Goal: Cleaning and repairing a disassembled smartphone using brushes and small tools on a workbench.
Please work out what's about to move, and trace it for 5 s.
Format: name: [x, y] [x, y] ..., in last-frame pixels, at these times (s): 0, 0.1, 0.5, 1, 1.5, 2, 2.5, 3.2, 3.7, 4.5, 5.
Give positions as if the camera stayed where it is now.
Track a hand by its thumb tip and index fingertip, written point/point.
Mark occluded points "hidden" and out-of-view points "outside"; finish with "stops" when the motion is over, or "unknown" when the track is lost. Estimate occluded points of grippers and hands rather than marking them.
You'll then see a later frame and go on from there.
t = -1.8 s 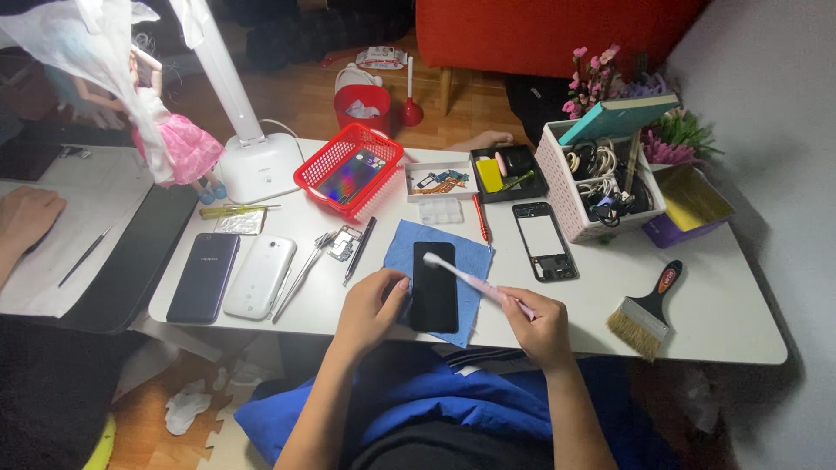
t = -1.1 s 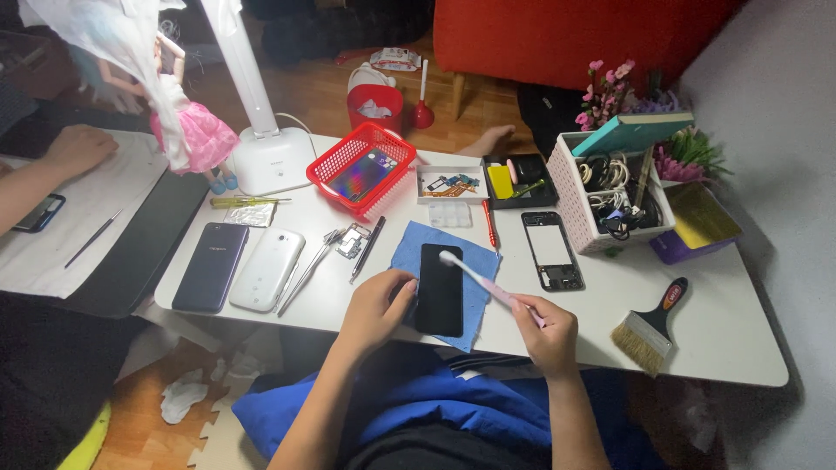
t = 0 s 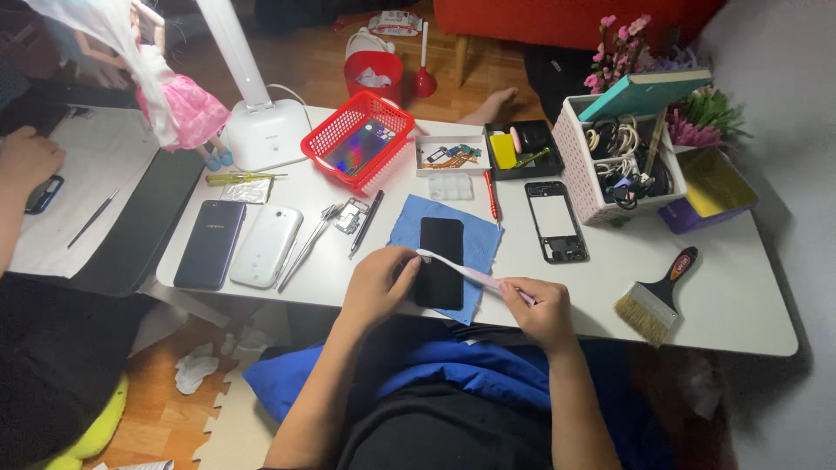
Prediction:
pink and white toothbrush: [478, 277] [490, 264] [487, 286] [488, 293] [474, 293] [465, 337] [513, 326] [494, 311] [471, 291] [474, 294] [488, 299]
left hand: [422, 261]/[420, 255] [421, 262]/[420, 254] [421, 263]/[419, 254] [426, 271]/[425, 265] [425, 284]/[427, 277] [417, 328]/[423, 326] [429, 309]/[431, 299] [420, 317]/[423, 297] [418, 322]/[415, 296] stops
right hand: [504, 284]/[497, 286] [513, 275]/[509, 276] [512, 291]/[506, 292] [510, 294]/[505, 292] [496, 302]/[497, 294] [474, 352]/[467, 337] [514, 328]/[524, 331] [479, 310]/[511, 330] [454, 292]/[487, 310] [458, 292]/[500, 313] [473, 296]/[516, 319]

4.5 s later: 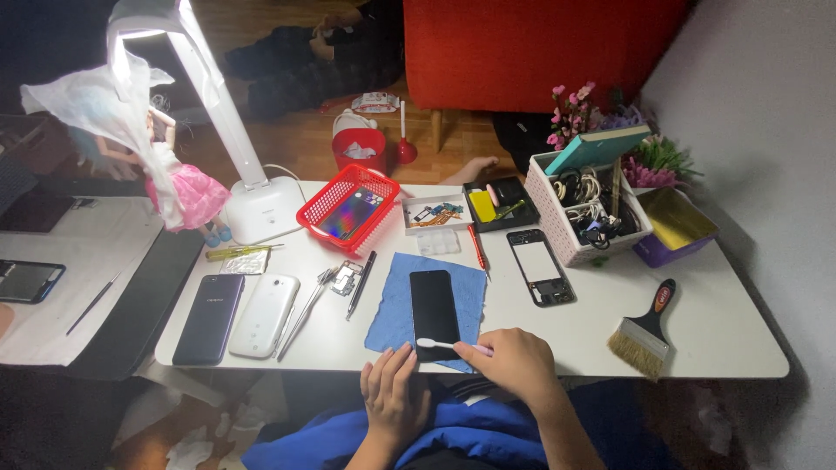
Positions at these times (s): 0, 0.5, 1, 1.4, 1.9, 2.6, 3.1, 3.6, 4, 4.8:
pink and white toothbrush: [473, 347] [487, 351] [486, 344] [482, 342] [480, 344] [482, 347] [474, 338] [470, 335] [474, 332] [435, 315]
right hand: [457, 347]/[500, 364] [472, 350]/[516, 368] [470, 341]/[513, 362] [473, 341]/[496, 358] [469, 345]/[492, 354] [479, 345]/[482, 348] [465, 337]/[480, 344] [461, 336]/[477, 343] [475, 326]/[481, 331] [409, 326]/[440, 345]

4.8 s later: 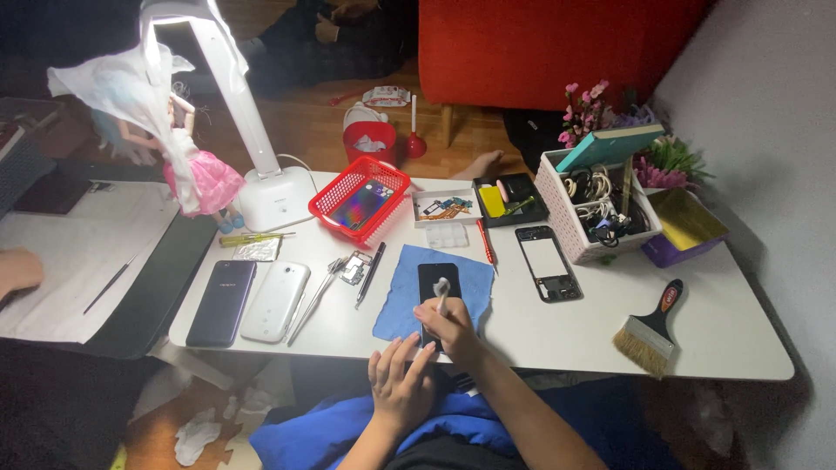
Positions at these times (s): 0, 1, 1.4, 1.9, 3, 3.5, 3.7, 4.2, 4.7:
pink and white toothbrush: [441, 303] [442, 294] [458, 317] [442, 313] [419, 291] [412, 281] [414, 273] [420, 268] [430, 264]
black smartphone: [439, 295] [417, 298] [430, 312] stops
blue cleaning cloth: [432, 298] [415, 296] [424, 302] stops
left hand: [429, 360]/[432, 348] [446, 373]/[442, 341] [445, 340]/[410, 282] [449, 356]/[411, 285] [453, 357]/[411, 283] stops
right hand: [416, 312]/[446, 332] [431, 320]/[436, 314] [441, 333]/[446, 330] [435, 338]/[450, 341] [421, 314]/[433, 318] [414, 305]/[425, 307] [413, 301]/[425, 304] [409, 294]/[422, 293] [414, 287]/[422, 290]

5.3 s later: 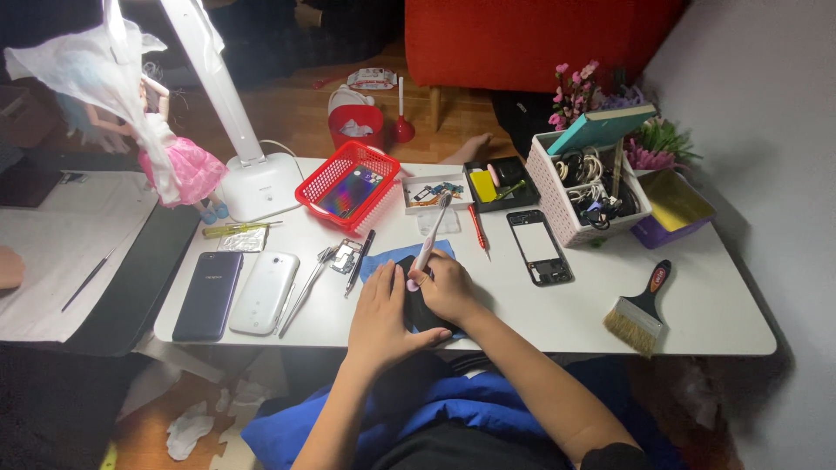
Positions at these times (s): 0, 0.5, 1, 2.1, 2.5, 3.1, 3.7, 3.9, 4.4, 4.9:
pink and white toothbrush: [427, 247] [424, 257] [413, 256] [433, 282] [442, 295] [451, 309] [462, 319] [464, 319] [482, 306] [492, 301]
left hand: [449, 337]/[400, 271] [453, 346]/[400, 272] [453, 351]/[399, 272] [451, 355]/[401, 274] [451, 354]/[402, 273] [444, 356]/[402, 272] [446, 354]/[403, 272] [447, 356]/[404, 273] [449, 356]/[407, 274] [451, 365]/[409, 273]
right hand: [407, 267]/[414, 271] [406, 276]/[409, 272] [406, 262]/[405, 283] [424, 283]/[420, 306] [434, 295]/[431, 319] [444, 314]/[440, 332] [451, 325]/[446, 344] [457, 326]/[451, 346] [476, 306]/[466, 333] [494, 298]/[478, 327]

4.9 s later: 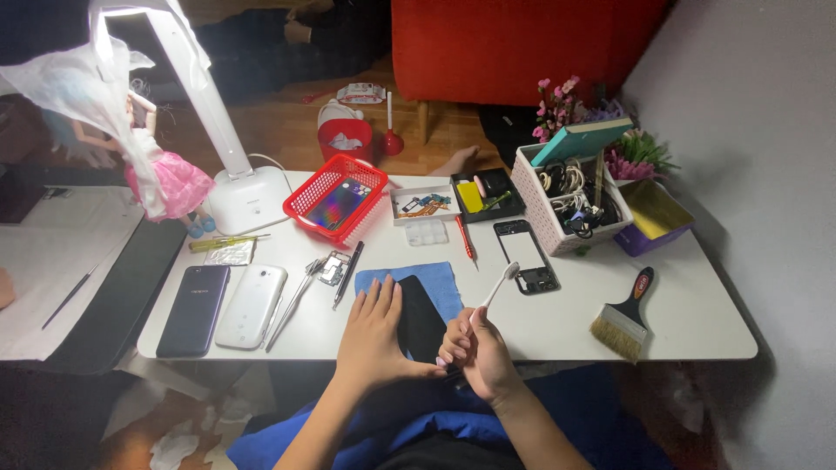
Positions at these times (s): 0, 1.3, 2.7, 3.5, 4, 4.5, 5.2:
pink and white toothbrush: [481, 309] [483, 314] [477, 316] [397, 419] [475, 356] [465, 356] [443, 373]
left hand: [442, 375]/[398, 284] [409, 367]/[423, 362] [396, 355]/[396, 351] [411, 368]/[401, 344] [400, 356]/[401, 345] [402, 359]/[402, 344] [417, 364]/[403, 333]
right hand: [483, 306]/[467, 336] [490, 304]/[475, 334] [485, 303]/[473, 335] [408, 433]/[383, 421] [487, 368]/[482, 333] [475, 365]/[473, 361] [450, 392]/[444, 365]

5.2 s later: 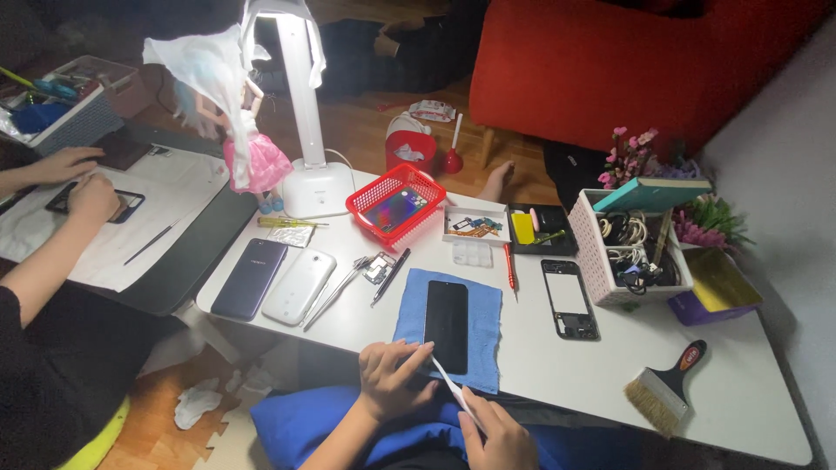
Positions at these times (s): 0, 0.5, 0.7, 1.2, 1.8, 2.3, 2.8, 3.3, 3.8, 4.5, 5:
pink and white toothbrush: [460, 396] [477, 388] [482, 372] [465, 355] [401, 294] [334, 235] [342, 238] [344, 258] [353, 269] stops
left hand: [438, 380]/[431, 347] [439, 374]/[436, 350] [435, 369]/[436, 350] [439, 381]/[435, 350] [361, 227]/[399, 250] [302, 167]/[331, 184] [325, 191]/[349, 200] [328, 198]/[349, 207] [340, 209]/[363, 226] [337, 226]/[355, 239] [334, 209]/[358, 227]
right hand: [463, 417]/[463, 389] [491, 408]/[484, 383] [496, 396]/[491, 369] [476, 374]/[471, 354] [412, 298]/[389, 299] [342, 235]/[328, 241] [348, 240]/[342, 253] [353, 262]/[343, 274] [362, 270]/[349, 278] [357, 277]/[341, 277] [358, 273]/[339, 277]

